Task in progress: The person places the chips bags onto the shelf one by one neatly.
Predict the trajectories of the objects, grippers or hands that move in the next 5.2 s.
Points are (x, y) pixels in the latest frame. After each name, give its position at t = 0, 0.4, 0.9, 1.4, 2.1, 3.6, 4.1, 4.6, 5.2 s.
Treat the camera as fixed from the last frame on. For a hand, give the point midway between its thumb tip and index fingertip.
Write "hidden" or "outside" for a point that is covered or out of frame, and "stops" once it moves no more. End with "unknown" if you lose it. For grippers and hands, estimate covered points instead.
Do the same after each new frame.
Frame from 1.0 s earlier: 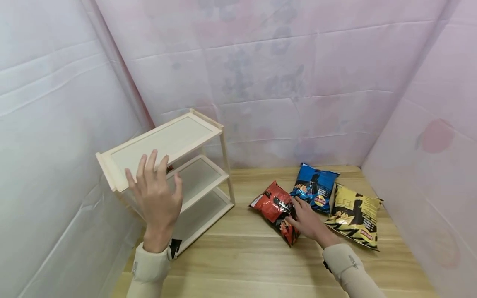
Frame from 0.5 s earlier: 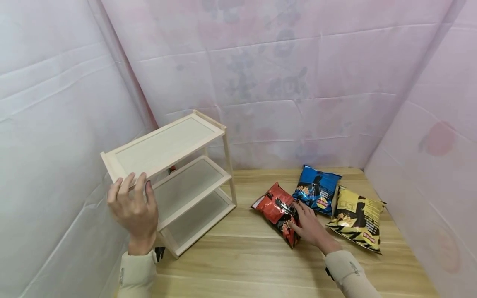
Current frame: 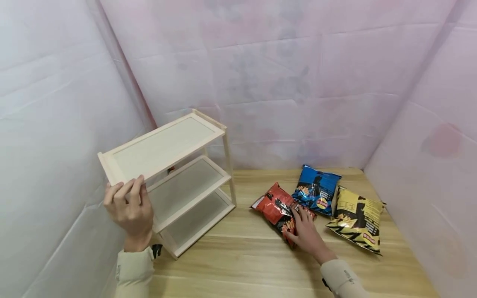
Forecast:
red chips bag: (280, 212) (280, 210) (280, 210) (276, 212) (275, 215) (270, 221) (270, 221) (273, 222) (274, 221)
right hand: (297, 223) (294, 225) (295, 223) (295, 225) (292, 213) (270, 219) (270, 222) (269, 213) (269, 217)

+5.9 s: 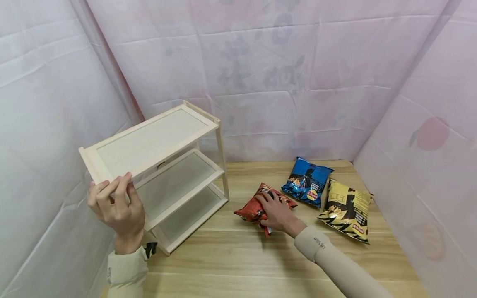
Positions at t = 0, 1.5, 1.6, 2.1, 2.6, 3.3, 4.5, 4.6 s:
red chips bag: (265, 209) (268, 215) (268, 216) (268, 215) (269, 216) (273, 211) (270, 198) (271, 198)
right hand: (265, 210) (271, 225) (272, 226) (262, 230) (258, 230) (267, 222) (278, 202) (279, 203)

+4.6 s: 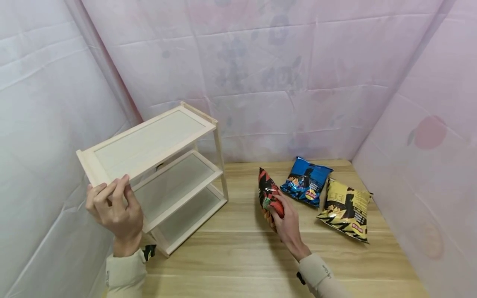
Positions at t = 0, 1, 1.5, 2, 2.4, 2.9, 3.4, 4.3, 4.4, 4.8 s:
red chips bag: (270, 198) (279, 212) (280, 217) stops
right hand: (278, 203) (297, 219) (305, 223) (309, 226) (312, 224) (289, 230) (282, 231) stops

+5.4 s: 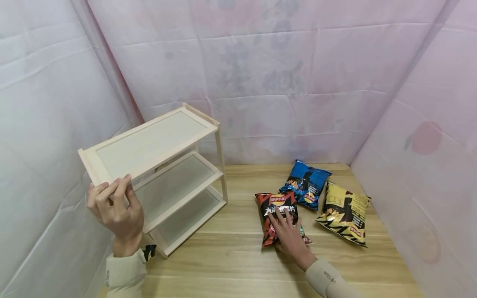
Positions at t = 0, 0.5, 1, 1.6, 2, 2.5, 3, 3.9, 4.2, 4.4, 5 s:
red chips bag: (279, 219) (280, 219) (279, 219) (279, 217) (278, 215) (279, 211) (275, 204) (270, 188) (268, 185) (267, 181) (263, 165)
right hand: (280, 233) (281, 230) (283, 227) (283, 223) (284, 222) (283, 218) (282, 211) (281, 196) (279, 193) (276, 190) (271, 174)

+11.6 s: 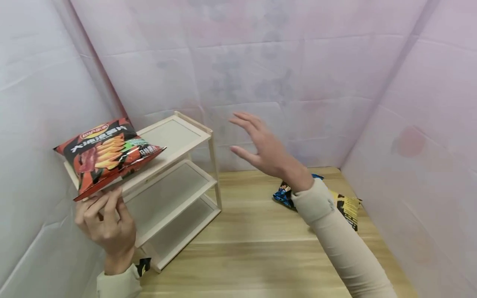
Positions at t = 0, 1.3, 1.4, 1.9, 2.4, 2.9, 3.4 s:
yellow chips bag: (341, 210) (338, 212) (338, 212) (339, 209) (321, 214) (295, 220) (291, 229)
right hand: (237, 133) (341, 212) (341, 213) (348, 212) (338, 219) (307, 227) (301, 236)

